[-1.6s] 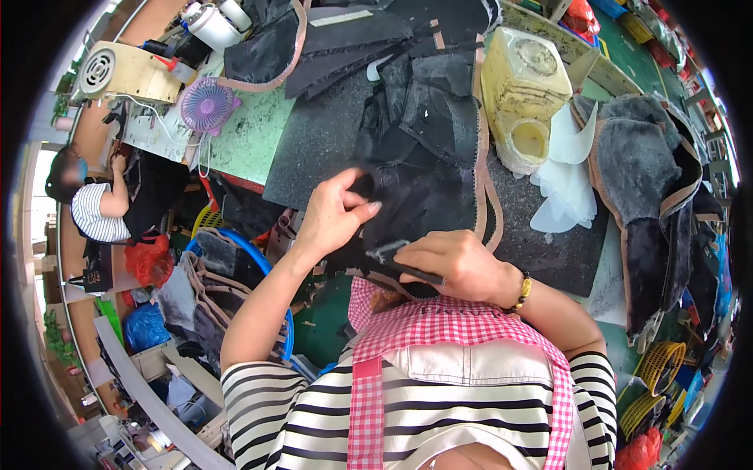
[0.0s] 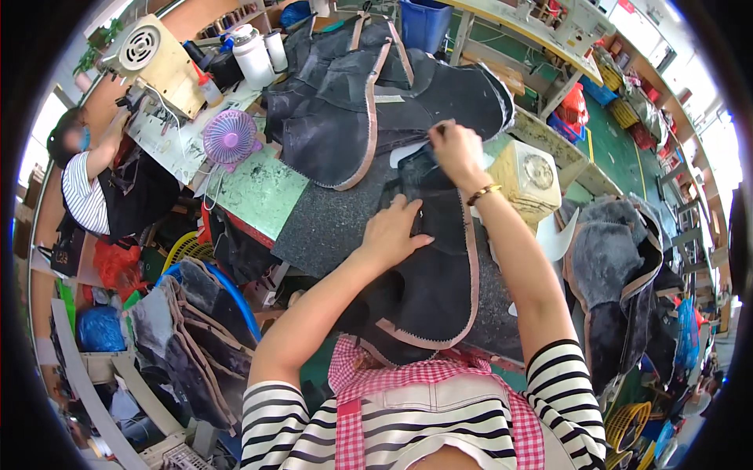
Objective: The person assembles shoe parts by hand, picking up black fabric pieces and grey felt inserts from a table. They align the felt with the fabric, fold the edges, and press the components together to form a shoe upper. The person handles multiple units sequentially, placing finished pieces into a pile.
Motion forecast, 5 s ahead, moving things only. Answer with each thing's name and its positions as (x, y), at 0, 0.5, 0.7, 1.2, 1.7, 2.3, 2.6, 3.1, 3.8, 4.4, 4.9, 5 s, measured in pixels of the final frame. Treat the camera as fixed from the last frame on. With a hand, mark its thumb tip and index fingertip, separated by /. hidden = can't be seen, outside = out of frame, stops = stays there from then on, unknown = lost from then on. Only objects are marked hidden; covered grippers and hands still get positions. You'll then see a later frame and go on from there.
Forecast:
black glue brush: (433, 143) (472, 255) (537, 241) (543, 258) (504, 303) (512, 283) (540, 263) (418, 227) (486, 308) (472, 271) (535, 265) (541, 252)
black shoe upper with tan trim: (429, 258) (428, 258) (421, 236) (424, 240) (425, 244) (424, 254) (424, 249) (416, 261) (429, 247) (428, 243) (451, 240) (450, 202)
left hand: (429, 241)/(417, 201) (426, 240)/(416, 201) (420, 204)/(415, 169) (399, 310)/(417, 280) (400, 307)/(415, 273) (387, 270)/(363, 255) (377, 259)/(372, 245) (369, 255)/(371, 240) (385, 250)/(380, 250) (390, 268)/(380, 268) (428, 238)/(421, 233) (440, 174)/(431, 166)
right hand: (429, 136)/(433, 136) (477, 258)/(474, 254) (533, 239)/(535, 236) (551, 242)/(541, 250) (480, 302)/(480, 304) (516, 286)/(511, 284) (543, 264)/(542, 263) (431, 214)/(426, 233) (502, 283)/(494, 295) (469, 289)/(474, 277) (545, 254)/(541, 260) (553, 244)/(549, 250)

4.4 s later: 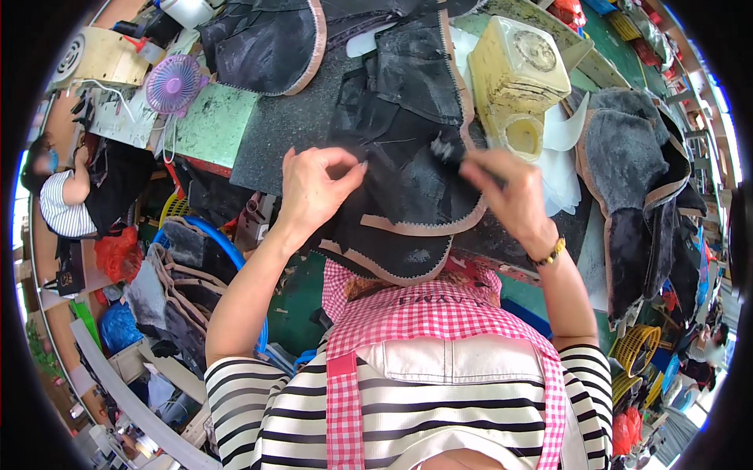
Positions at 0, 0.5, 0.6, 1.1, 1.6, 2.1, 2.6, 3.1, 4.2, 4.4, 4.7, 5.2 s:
black glue brush: (465, 161) (544, 154) (551, 138) (565, 145) (516, 121) (432, 36) (557, 145) (523, 164) (542, 144) (564, 168) (473, 170) (447, 167)
black shoe upper with tan trim: (409, 135) (431, 123) (420, 74) (275, 64) (267, 77) stops
black shoe upper with tan trim: (400, 256) (400, 256) (400, 256) (400, 256) (397, 157) (394, 155) (388, 139) (399, 127) (408, 128) (402, 133) (415, 131) (412, 140)
left hand: (362, 168)/(352, 170) (394, 118)/(382, 113) (388, 29)/(373, 21) (227, 102)/(214, 89) (383, 134)/(359, 94) (389, 133)/(366, 95) (385, 95)/(371, 67) (394, 215)/(403, 173) (359, 150)/(332, 152) (344, 151)/(330, 143) (358, 159)/(341, 144) (355, 168)/(352, 135)
right hand: (464, 183)/(468, 169) (556, 140)/(551, 148) (565, 128)/(559, 137) (567, 133)/(564, 139) (523, 98)/(511, 102) (428, 28)/(435, 32) (554, 140)/(550, 142) (533, 140)/(521, 157) (543, 143)/(545, 136) (570, 159)/(563, 165) (492, 147)/(484, 164) (449, 157)/(446, 167)

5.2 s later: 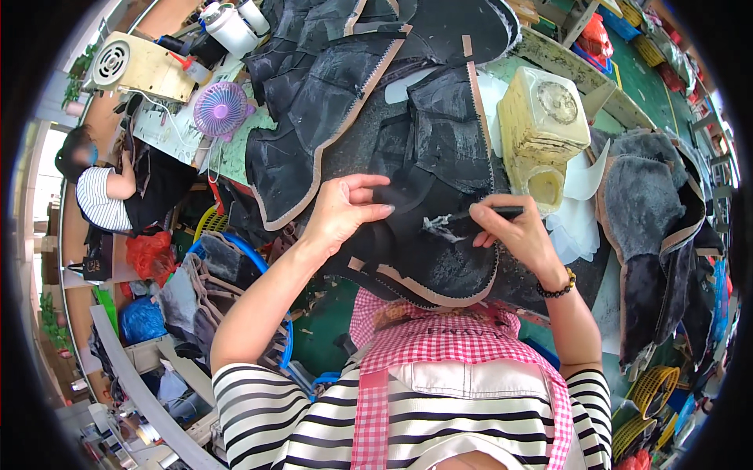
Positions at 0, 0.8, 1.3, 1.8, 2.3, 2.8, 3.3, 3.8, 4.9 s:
black glue brush: (471, 217) (451, 290) (479, 212) (567, 225) (454, 280) (576, 196) (576, 196) (567, 225) (574, 193)
black shoe upper with tan trim: (441, 188) (442, 193) (440, 192) (440, 183) (445, 190) (478, 167) (332, 67) (330, 87) (330, 87)
black shoe upper with tan trim: hidden hidden hidden hidden hidden (391, 259) (391, 259) (422, 203) (427, 171)
left hand: (388, 212)/(387, 180) (387, 182)/(379, 156) (391, 248)/(387, 239) (385, 230)/(387, 216) (384, 224)/(388, 215) (466, 114)/(473, 87) (260, 55)/(250, 43) (425, 151)/(399, 158) (416, 93)/(404, 98)
right hand: (473, 209)/(470, 217) (454, 288)/(455, 279) (478, 230)/(484, 223) (562, 222)/(557, 217) (462, 287)/(463, 272) (586, 183)/(582, 186) (576, 193)/(577, 186) (571, 199)/(566, 203) (567, 187)/(568, 182)

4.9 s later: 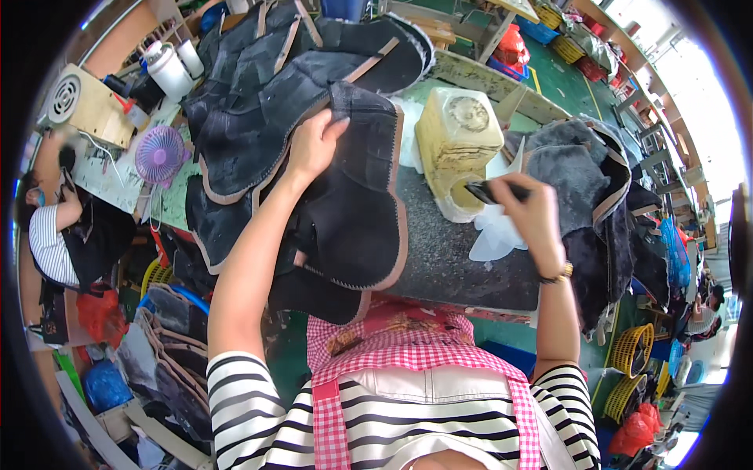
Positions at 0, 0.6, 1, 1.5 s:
black glue brush: (494, 192) (478, 203) (410, 171) (402, 165)
left hand: (340, 127)/(329, 133) (357, 257)/(355, 229) (357, 256)/(349, 228) (336, 246)/(342, 230)
right hand: (486, 188)/(487, 184) (480, 187)/(479, 200) (396, 180)/(402, 181) (405, 140)/(405, 153)

